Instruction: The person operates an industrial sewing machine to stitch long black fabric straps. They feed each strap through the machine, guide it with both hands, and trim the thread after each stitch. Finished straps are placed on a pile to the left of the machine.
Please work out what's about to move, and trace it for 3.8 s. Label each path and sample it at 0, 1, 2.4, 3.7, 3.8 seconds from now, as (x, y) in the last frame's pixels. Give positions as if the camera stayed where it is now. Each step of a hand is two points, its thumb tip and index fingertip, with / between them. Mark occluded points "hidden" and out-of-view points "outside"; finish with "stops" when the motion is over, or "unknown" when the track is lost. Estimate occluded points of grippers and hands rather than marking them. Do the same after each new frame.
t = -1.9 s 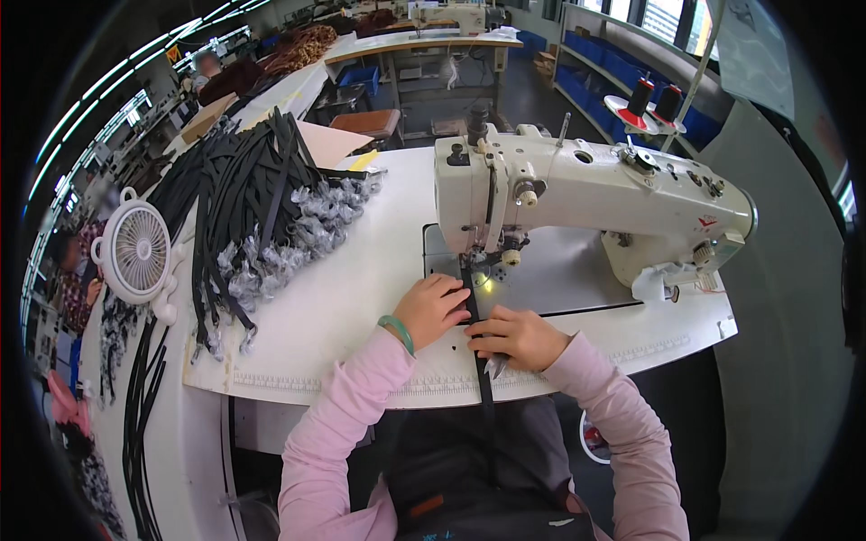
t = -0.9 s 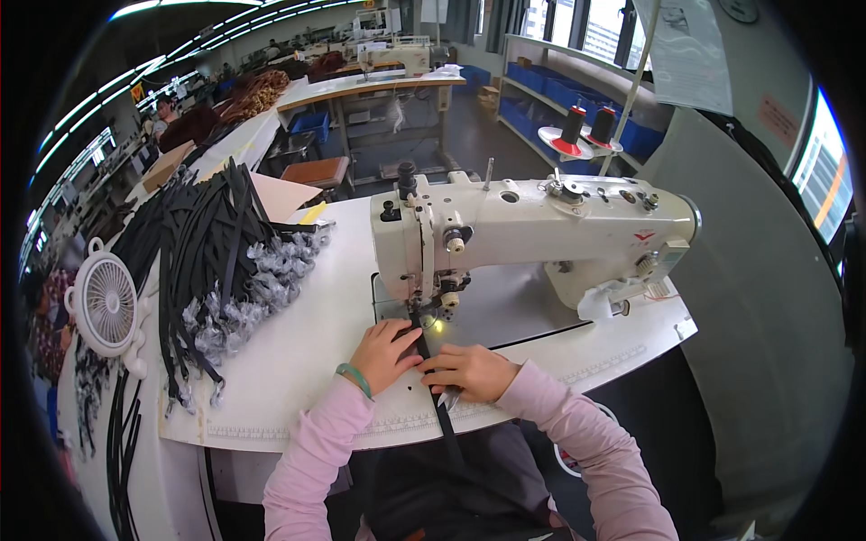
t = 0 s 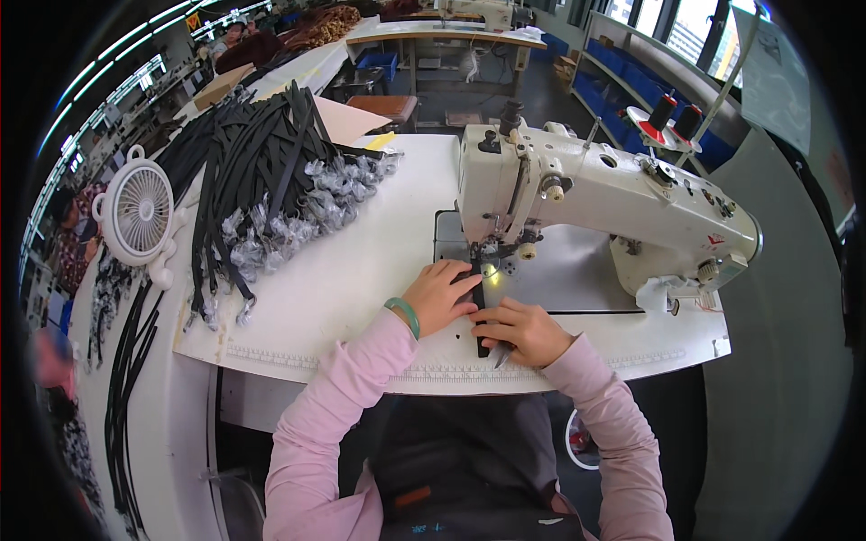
black strap with plastic-wrapped clasp: (478, 291) (476, 270) (460, 154) (404, 182) (403, 182)
metal thread snips: (502, 354) (523, 360) hidden hidden hidden
left hand: (471, 309)/(477, 278) (469, 297)/(472, 285) (463, 246)/(471, 242) (466, 262)/(459, 257) (465, 261)/(458, 258)
right hand: (493, 344)/(482, 332) (514, 345)/(512, 337) (761, 225)/(760, 225) (763, 242)/(758, 247) (756, 256)/(749, 258)

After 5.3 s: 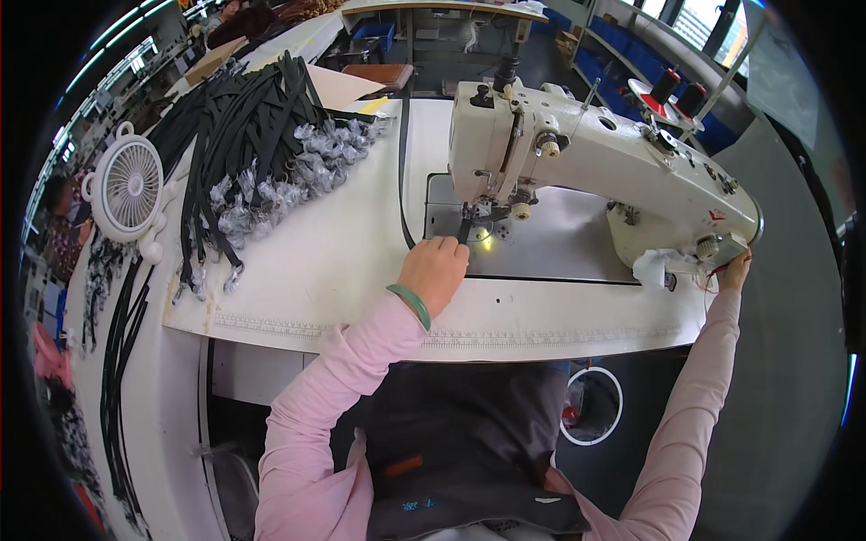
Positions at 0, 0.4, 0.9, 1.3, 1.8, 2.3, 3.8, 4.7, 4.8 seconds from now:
black strap with plastic-wrapped clasp: (402, 169) (379, 209) (405, 236) (407, 334) (479, 366) (476, 354) (468, 262) (470, 282) (470, 283)
metal thread snips: hidden hidden (555, 296) (492, 303) (490, 320) (491, 330) stops
left hand: (461, 266)/(457, 254) (473, 297)/(471, 279) (484, 316)/(472, 300) (492, 377)/(483, 355) (469, 430)/(468, 412) (467, 419)/(455, 403) (462, 277)/(462, 246) stops
right hand: (748, 244)/(741, 237) (749, 250)/(742, 245) (548, 293)/(538, 280) (485, 301)/(470, 288) (491, 320)/(475, 308) (491, 326)/(477, 316) (484, 319)/(472, 308) stops

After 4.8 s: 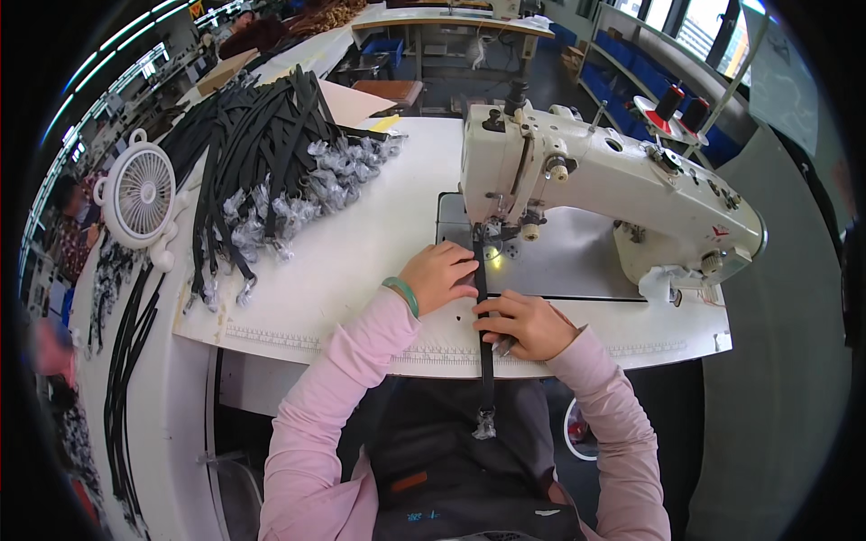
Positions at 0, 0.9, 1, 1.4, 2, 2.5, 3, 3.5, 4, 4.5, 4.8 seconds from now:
black strap with plastic-wrapped clasp: (483, 300) (481, 281) (482, 278) (480, 266) (478, 246) stops
metal thread snips: (503, 345) (520, 360) (522, 360) (516, 334) (509, 293) hidden hidden hidden hidden hidden hidden
left hand: (471, 294)/(473, 265) (473, 296)/(474, 267) (473, 296)/(474, 268) (471, 289)/(474, 271) (464, 270)/(475, 255) (475, 269)/(480, 255) (473, 268)/(480, 256) stops
right hand: (501, 338)/(485, 326) (506, 350)/(492, 339) (515, 353)/(493, 340) (519, 334)/(492, 311) (514, 296)/(494, 273) (778, 233)/(783, 226) (753, 259)/(747, 253) (765, 235)/(760, 242) (767, 229)/(763, 230) (762, 236)/(755, 244) (763, 238)/(756, 241)

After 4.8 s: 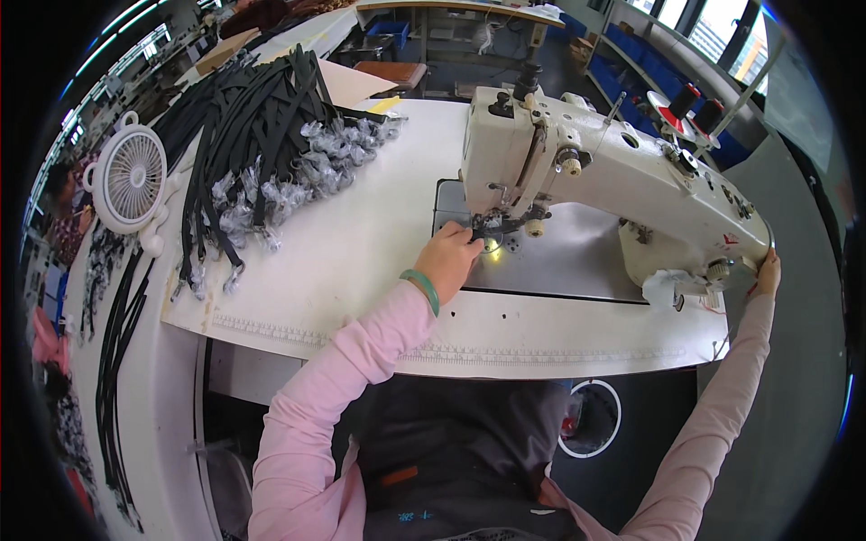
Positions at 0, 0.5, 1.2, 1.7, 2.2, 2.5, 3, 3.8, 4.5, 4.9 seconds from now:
black strap with plastic-wrapped clasp: (478, 233) (478, 233) (479, 232) (480, 230) (480, 230) (479, 233) (476, 225) (449, 152) stops
black strap with plastic-wrapped clasp: hidden hidden hidden hidden hidden hidden hidden hidden (260, 323) (458, 358)
left hand: (472, 254)/(480, 243) (471, 253)/(475, 245) (469, 251)/(475, 245) (469, 253)/(473, 249) (469, 252)/(476, 242) (470, 251)/(474, 245) (460, 245)/(464, 237) (327, 208)/(324, 195) (477, 325)/(478, 331) (411, 232)/(408, 226)
right hand: (772, 250)/(764, 252) (774, 244)/(770, 240) (774, 248)/(769, 248) (764, 266)/(757, 262) (763, 269)/(754, 265) (769, 266)/(761, 260) (771, 249)/(766, 248) (768, 285)/(765, 278) (483, 390)/(446, 393) (471, 432)/(470, 437)

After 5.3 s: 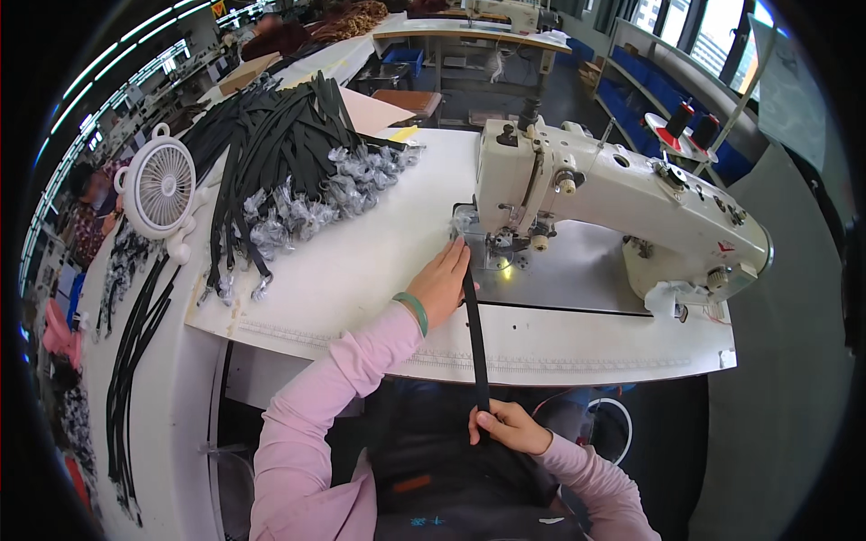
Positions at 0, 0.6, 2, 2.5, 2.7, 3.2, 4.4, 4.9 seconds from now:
left hand: (471, 288)/(466, 253) (479, 288)/(479, 271) (481, 281)/(488, 266) (477, 282)/(485, 265) (477, 281)/(485, 264) (482, 278)/(490, 260) (476, 280)/(484, 264) (484, 277)/(492, 262)
right hand: (477, 418)/(470, 427) (767, 271)/(763, 266) (773, 250)/(769, 253) (771, 247)/(768, 252) (763, 265)/(754, 266) (769, 271)/(764, 268) (769, 229)/(769, 230) (783, 244)/(783, 247)

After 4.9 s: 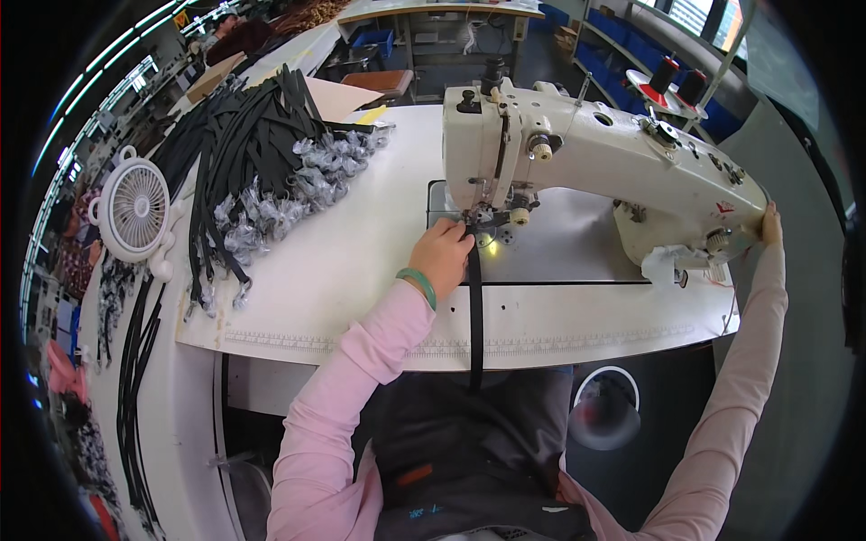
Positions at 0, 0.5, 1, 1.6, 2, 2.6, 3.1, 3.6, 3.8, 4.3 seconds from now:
black strap with plastic-wrapped clasp: (476, 352) (488, 352) (473, 354) (484, 350) (483, 350) (482, 339) stops
metal thread snips: hidden hidden hidden hidden (549, 339) (502, 342) (519, 305) (524, 297) (500, 285) (515, 287)
left hand: (467, 255)/(475, 239) (466, 259)/(467, 245) (455, 261)/(465, 243) (462, 268)/(469, 249) (462, 273)/(470, 255) (438, 243)/(454, 235) (470, 165)/(461, 145) (414, 211)/(416, 206) (435, 197)/(412, 186) (426, 197)/(411, 175)
right hand: (778, 203)/(778, 206) (764, 225)/(756, 223) (767, 196)/(764, 193) (751, 242)/(750, 241) (541, 318)/(531, 303) (499, 337)/(474, 318) (505, 308)/(495, 285) (511, 289)/(507, 280) (500, 289)/(496, 275) (509, 291)/(506, 274)

